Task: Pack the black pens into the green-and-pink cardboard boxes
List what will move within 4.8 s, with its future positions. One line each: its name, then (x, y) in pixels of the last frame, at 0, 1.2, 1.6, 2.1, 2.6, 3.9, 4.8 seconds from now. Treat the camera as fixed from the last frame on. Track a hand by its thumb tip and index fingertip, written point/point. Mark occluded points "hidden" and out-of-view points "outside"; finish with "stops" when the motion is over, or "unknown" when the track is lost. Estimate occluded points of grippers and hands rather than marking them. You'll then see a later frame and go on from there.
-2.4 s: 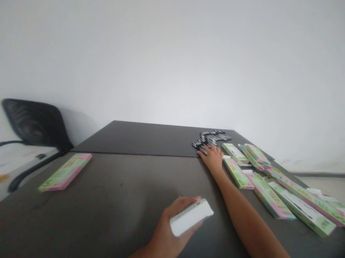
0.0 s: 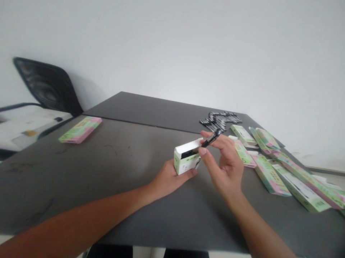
green-and-white cardboard pen box: (188, 159) (195, 163) (196, 161) (192, 161) (194, 163) (188, 168) (187, 171)
black pen: (210, 140) (202, 154) hidden hidden hidden hidden hidden
left hand: (196, 170)/(196, 161) (201, 183)/(201, 166) (199, 179)/(198, 164) (198, 175)/(196, 163) (201, 180)/(201, 165) (190, 167)/(184, 145) (188, 163)/(182, 148)
right hand: (201, 150)/(202, 144) (206, 150)/(206, 139) (208, 148)/(211, 144) (205, 153)/(208, 155) (216, 148)/(212, 154) (191, 158)/(190, 155) (196, 148)/(193, 146)

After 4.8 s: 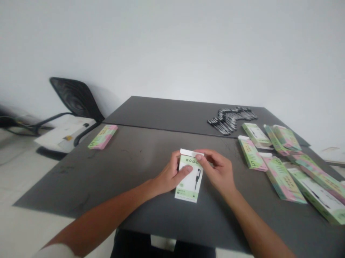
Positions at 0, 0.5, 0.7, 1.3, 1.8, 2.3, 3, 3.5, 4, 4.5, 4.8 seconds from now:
green-and-white cardboard pen box: (190, 177) (189, 180) (188, 182) (188, 183) (187, 185) (187, 178) (189, 179) (189, 178) (188, 175) stops
left hand: (190, 169)/(186, 154) (194, 170)/(186, 147) (194, 170)/(190, 151) (194, 172)/(191, 153) (195, 174)/(191, 155) (196, 172)/(188, 150) (197, 176)/(192, 153) (197, 180)/(194, 154) (196, 179)/(191, 152) stops
right hand: (197, 157)/(195, 153) (200, 155)/(199, 156) (200, 159)/(199, 158) (194, 158)/(188, 158) (194, 162)/(186, 159) (196, 156)/(191, 155) (201, 156)/(204, 165) (193, 176)/(190, 152) (196, 166)/(190, 153) (203, 156)/(195, 154) (203, 157)/(196, 156)

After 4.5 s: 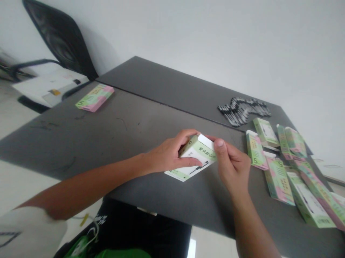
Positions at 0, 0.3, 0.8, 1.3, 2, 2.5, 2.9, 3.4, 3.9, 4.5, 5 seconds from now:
green-and-white cardboard pen box: (192, 158) (192, 159) (192, 161) (193, 160) (192, 163) (189, 165) (189, 161) (191, 160) (194, 157) (191, 161) (190, 165)
left hand: (200, 165)/(198, 133) (201, 166)/(198, 134) (202, 168)/(199, 137) (201, 168)/(199, 136) (203, 169)/(200, 139) (203, 169)/(199, 142) (202, 168)/(199, 142) (202, 169)/(200, 144) (200, 166)/(194, 153) (197, 175)/(200, 163) (197, 178)/(194, 169)
right hand: (215, 144)/(204, 139) (215, 145)/(204, 141) (205, 155)/(203, 140) (204, 149)/(202, 138) (210, 154)/(207, 141) (207, 161)/(201, 146) (207, 161)/(201, 145) (204, 163)/(195, 145) (202, 159)/(196, 147) (200, 164)/(188, 154) (203, 163)/(196, 147)

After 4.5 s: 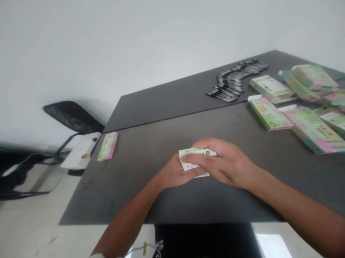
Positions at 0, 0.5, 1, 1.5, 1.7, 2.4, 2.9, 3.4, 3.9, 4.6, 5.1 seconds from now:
green-and-white cardboard pen box: (195, 163) (195, 167) (199, 170) (187, 165) (195, 165) (199, 163) (200, 165) (200, 172) (200, 173) (196, 169) (199, 166)
left hand: (209, 171)/(209, 159) (210, 174)/(206, 166) (211, 182)/(210, 159) unknown
right hand: (201, 162)/(185, 159) (202, 161)/(186, 150) (202, 167)/(201, 130) (201, 176)/(195, 160) (203, 161)/(197, 153) (205, 149)/(196, 149) (209, 157)/(190, 147) (205, 156)/(188, 149) (206, 166)/(184, 158) (206, 165)/(199, 158) (208, 155)/(200, 157)

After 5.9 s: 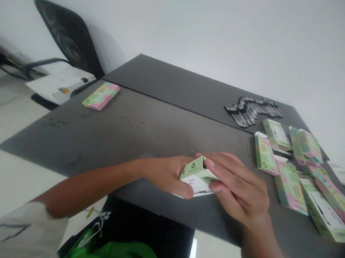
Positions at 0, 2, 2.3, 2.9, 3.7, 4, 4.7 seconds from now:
green-and-white cardboard pen box: (197, 178) (198, 183) (201, 185) (200, 187) (199, 176) (199, 177) (195, 176)
left hand: (192, 200)/(195, 189) (198, 205)/(199, 194) (197, 207)/(192, 198) (196, 203)/(203, 196) (200, 192)/(206, 170) stops
right hand: (210, 184)/(208, 164) (210, 192)/(209, 175) (208, 183)/(216, 177) (204, 175)/(208, 160) (221, 161)/(218, 161) (220, 165)/(215, 164) (207, 181)/(215, 150)

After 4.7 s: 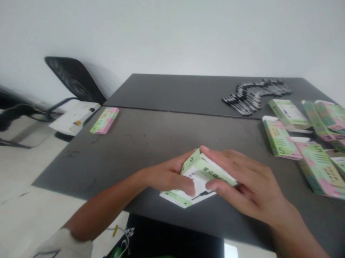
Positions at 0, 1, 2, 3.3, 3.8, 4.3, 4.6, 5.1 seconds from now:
green-and-white cardboard pen box: (195, 180) (193, 179) (191, 184) (190, 186) (191, 181) (191, 180) (193, 187) (206, 181)
left hand: (204, 198)/(210, 172) (200, 197)/(210, 165) (191, 206)/(208, 172) (193, 204)/(211, 189) unknown
right hand: (208, 182)/(202, 150) (222, 172)/(213, 165) (217, 179)/(203, 157) (210, 220)/(196, 147) (220, 180)/(215, 156) (212, 179)/(205, 159) (205, 183)/(199, 157) (207, 193)/(220, 159)

